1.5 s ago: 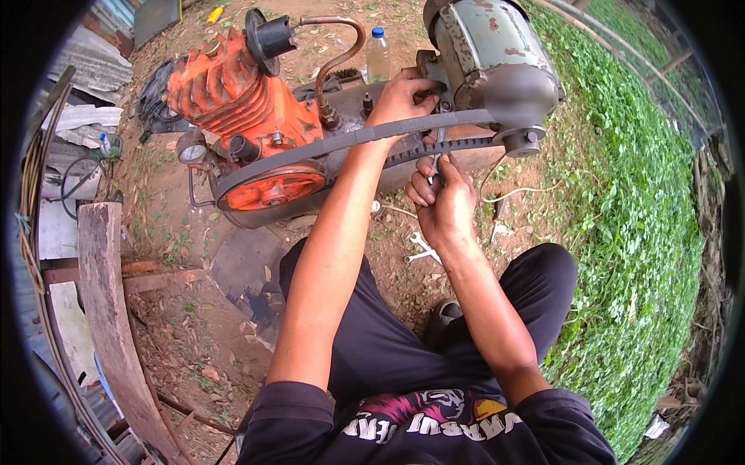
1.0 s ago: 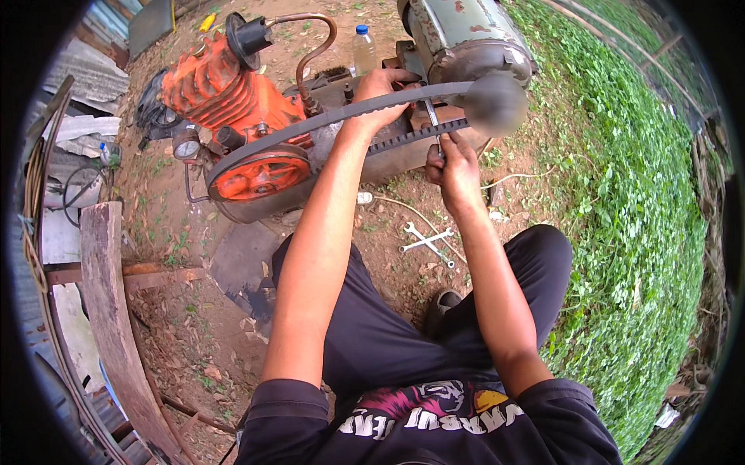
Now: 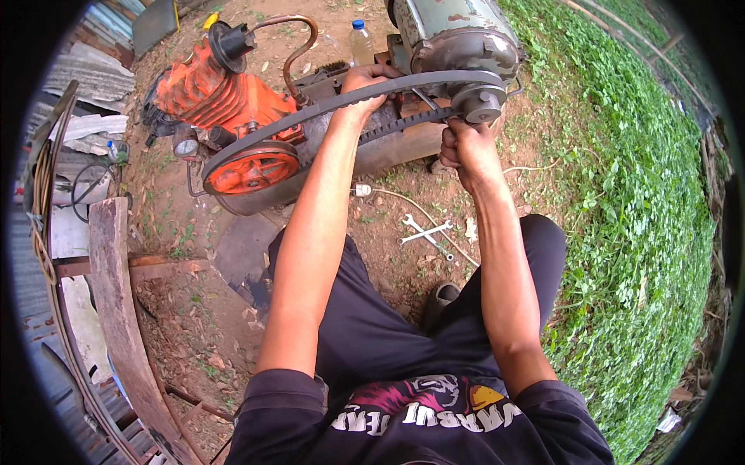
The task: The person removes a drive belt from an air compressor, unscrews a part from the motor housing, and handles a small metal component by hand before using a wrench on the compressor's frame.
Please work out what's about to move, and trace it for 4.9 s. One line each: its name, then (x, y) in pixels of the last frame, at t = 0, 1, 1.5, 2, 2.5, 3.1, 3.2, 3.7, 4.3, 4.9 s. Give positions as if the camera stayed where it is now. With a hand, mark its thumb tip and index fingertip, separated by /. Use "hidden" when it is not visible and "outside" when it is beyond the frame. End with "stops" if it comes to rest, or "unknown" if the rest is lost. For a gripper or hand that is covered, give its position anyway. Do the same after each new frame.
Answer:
silver combination wrench: (440, 112) (412, 122) (433, 108) (438, 109) (432, 113) (407, 118) (409, 119) (404, 121) (488, 156) (498, 86)
left hand: (394, 80)/(402, 79) (404, 85)/(401, 84) (398, 79)/(405, 79) (399, 90)/(398, 83) (401, 91)/(405, 88) (401, 88)/(399, 82) (397, 90)/(392, 82) (384, 98)/(379, 89) (415, 109)/(407, 92) (400, 105)/(390, 96)
right hand: (450, 119)/(444, 117) (412, 132)/(398, 130) (443, 121)/(439, 124) (450, 119)/(444, 121) (438, 120)/(434, 128) (408, 123)/(396, 130) (415, 121)/(399, 123) (405, 135)/(393, 136) (496, 167)/(494, 168) (507, 92)/(501, 86)

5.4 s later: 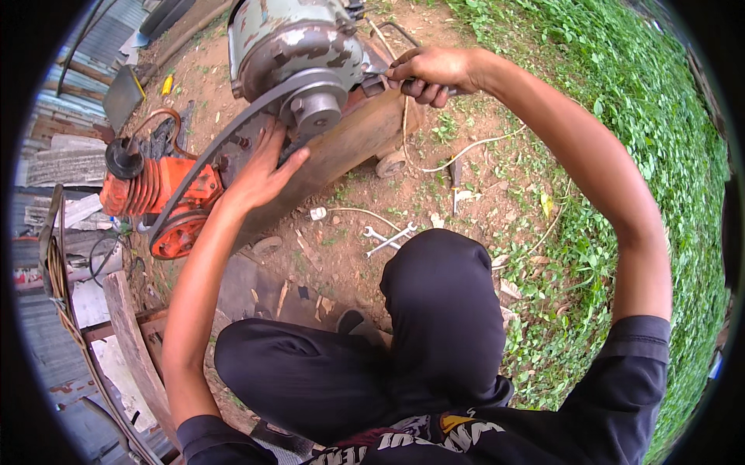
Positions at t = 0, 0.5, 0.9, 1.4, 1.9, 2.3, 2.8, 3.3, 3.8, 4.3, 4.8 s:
silver combination wrench: (398, 79) (372, 89) (408, 71) (394, 55) (395, 61) (375, 86) (406, 66) (399, 66) (401, 72) (428, 80) (414, 77)
black toothed drive belt: (228, 130) (228, 130) (228, 130) (228, 130) (228, 130) (228, 130) (228, 130) (235, 146) (217, 143) (221, 146) (216, 161)
right hand: (390, 77)/(399, 89) (366, 80)/(354, 93) (392, 65)/(404, 88) (383, 57)/(403, 71) (384, 61)/(420, 73) (380, 79)/(371, 104) (409, 64)/(416, 72) (398, 62)/(406, 75) (407, 76)/(409, 90) (436, 86)/(435, 101) (418, 78)/(417, 94)

